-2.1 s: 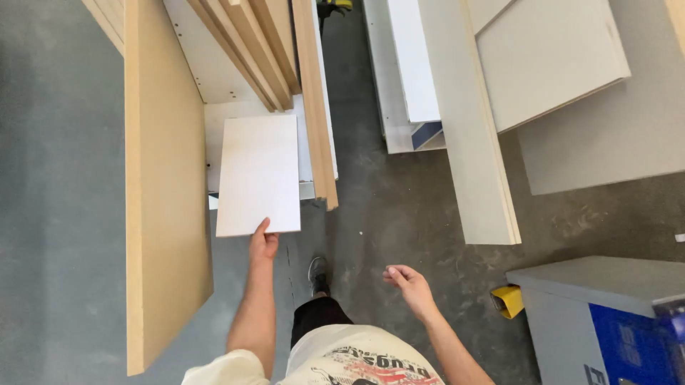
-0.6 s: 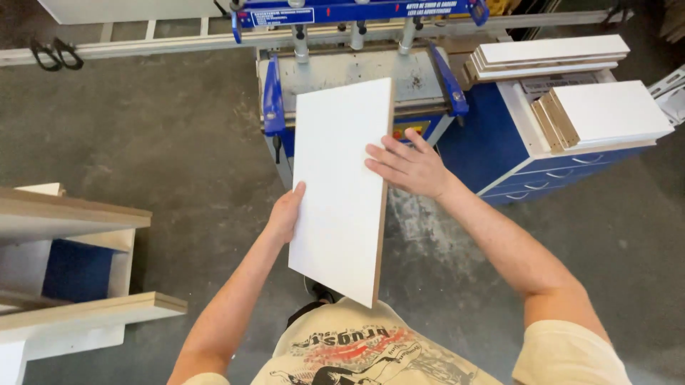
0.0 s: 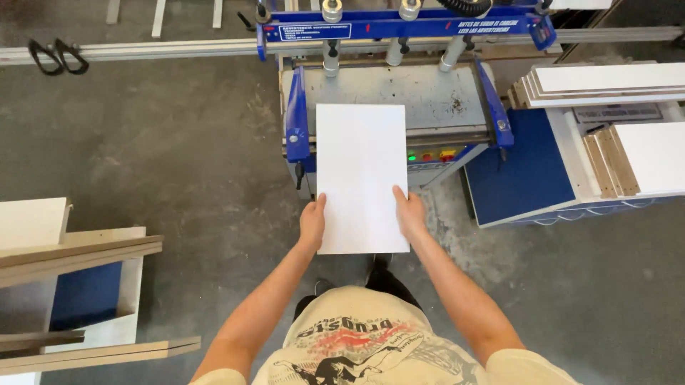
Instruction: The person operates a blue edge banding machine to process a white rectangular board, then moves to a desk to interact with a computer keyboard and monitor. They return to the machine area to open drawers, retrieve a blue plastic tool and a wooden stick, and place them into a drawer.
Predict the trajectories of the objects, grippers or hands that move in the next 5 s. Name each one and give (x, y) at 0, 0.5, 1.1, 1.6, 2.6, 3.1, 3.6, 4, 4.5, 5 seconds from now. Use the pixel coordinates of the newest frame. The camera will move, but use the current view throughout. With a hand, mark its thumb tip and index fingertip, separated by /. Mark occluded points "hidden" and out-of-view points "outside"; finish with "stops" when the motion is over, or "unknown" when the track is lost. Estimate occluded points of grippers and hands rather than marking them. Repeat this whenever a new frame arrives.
white rectangular board: (362, 178) (356, 142) (348, 121) (343, 98) (340, 89) stops
left hand: (322, 198)/(326, 213) (322, 154)/(327, 172) (358, 179)/(344, 147) (343, 156)/(339, 126) (344, 143)/(335, 113) (347, 142)/(342, 111) stops
right hand: (393, 188)/(395, 198) (381, 146)/(382, 157) (380, 152)/(389, 157) (368, 153)/(371, 126) (364, 139)/(366, 113) (359, 138)/(363, 114) (362, 94)/(366, 84) stops

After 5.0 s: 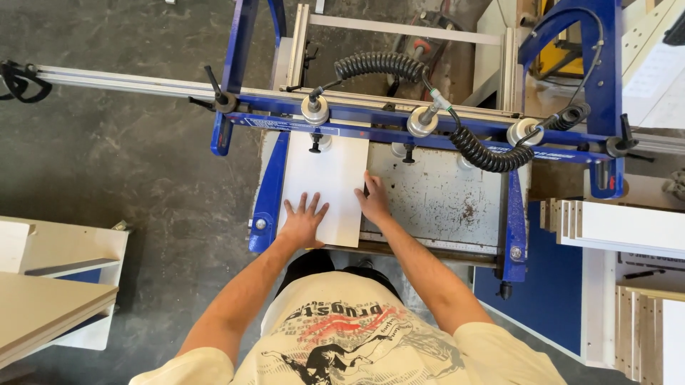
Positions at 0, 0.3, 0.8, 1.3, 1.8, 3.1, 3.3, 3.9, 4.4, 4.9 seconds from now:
white rectangular board: (325, 185) (325, 184) (325, 185) (324, 185) (324, 185) (326, 186) (334, 189) (399, 234) (455, 218) (463, 204)
left hand: (321, 246)/(327, 205) (321, 247)/(328, 206) (321, 247)/(328, 206) (321, 247)/(327, 206) (321, 247)/(327, 206) (324, 245)/(308, 213) (313, 234)/(297, 215) (369, 279)/(359, 261) (421, 252)/(408, 237) (426, 221)/(414, 205)
right hand: (356, 189)/(367, 172) (356, 189)/(367, 172) (356, 188)/(367, 171) (356, 189)/(367, 172) (355, 190)/(366, 173) (350, 248)/(362, 225) (365, 251)/(375, 230) (408, 302)/(430, 277) (462, 283)/(472, 259) (471, 264)/(478, 241)

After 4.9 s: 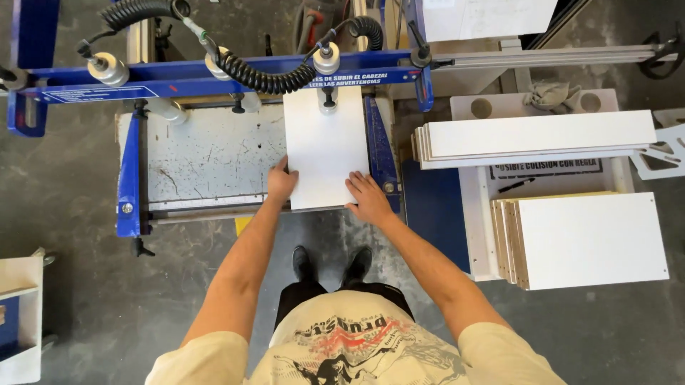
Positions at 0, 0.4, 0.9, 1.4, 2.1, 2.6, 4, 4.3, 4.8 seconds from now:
left hand: (294, 172)/(284, 159) (292, 156)/(282, 141) (295, 154)/(284, 149) (295, 156)/(283, 153) (296, 157)/(287, 152) (296, 156)/(286, 153) (293, 154)/(284, 151) stops

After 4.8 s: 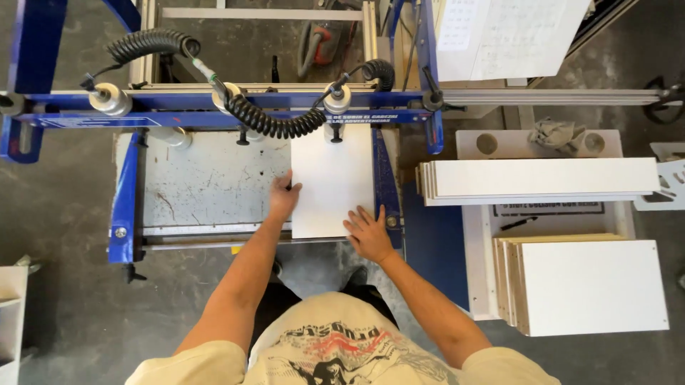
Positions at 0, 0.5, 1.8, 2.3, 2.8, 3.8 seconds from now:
white rectangular board: (332, 178) (333, 168) (353, 212) (432, 252) (467, 291) (494, 226)
left hand: (300, 186)/(289, 176) (300, 190)/(289, 175) (319, 274)/(317, 283) (478, 358)/(466, 348) (501, 357)/(487, 335) (538, 277)/(509, 264)
right hand: (347, 235)/(343, 223) (347, 237)/(343, 221) (376, 323)/(374, 316) outside outside (641, 278)/(655, 279)

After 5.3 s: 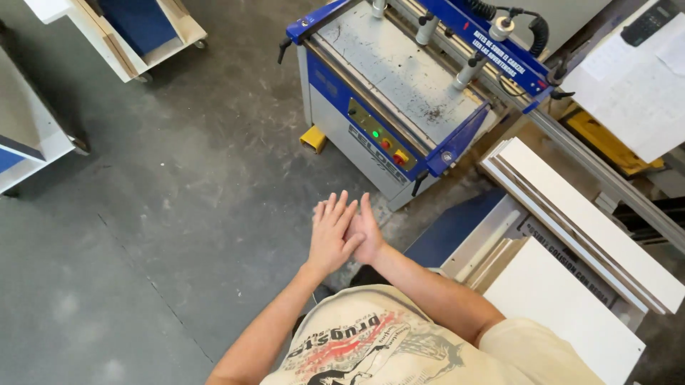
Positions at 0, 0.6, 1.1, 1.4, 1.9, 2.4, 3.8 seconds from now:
left hand: (366, 236)/(356, 202) (272, 118)/(271, 120) (232, 43)/(231, 47) (198, 4)/(192, 16) (193, 20)/(203, 27) (151, 157)/(169, 161) unknown
right hand: (366, 193)/(322, 200) (315, 127)/(311, 124) (300, 46)/(298, 45) (264, 8)/(266, 20) outside (133, 116)/(142, 111) outside

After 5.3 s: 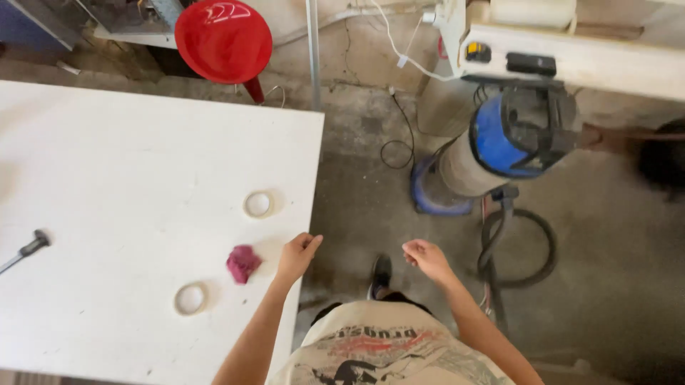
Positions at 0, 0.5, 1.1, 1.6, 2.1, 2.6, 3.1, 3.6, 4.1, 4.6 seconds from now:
long aluminium rail: (314, 53) (314, 53) outside outside outside outside stops
red bar stool: (224, 41) (224, 41) (224, 41) (224, 31) (228, 48) (221, 42) (225, 28) (245, 8) outside outside
left hand: (320, 238)/(315, 248) (332, 129)/(331, 141) outside/(311, 4) (269, 19)/(269, 27) (188, 39)/(177, 50) (196, 50)/(194, 58) (195, 38)/(190, 46) outside/(207, 1) (156, 15)/(160, 24) outside/(114, 2)
right hand: (405, 247)/(404, 251) (357, 44)/(357, 49) outside outside outside outside (243, 5)/(256, 9) (287, 16)/(293, 29) outside outside

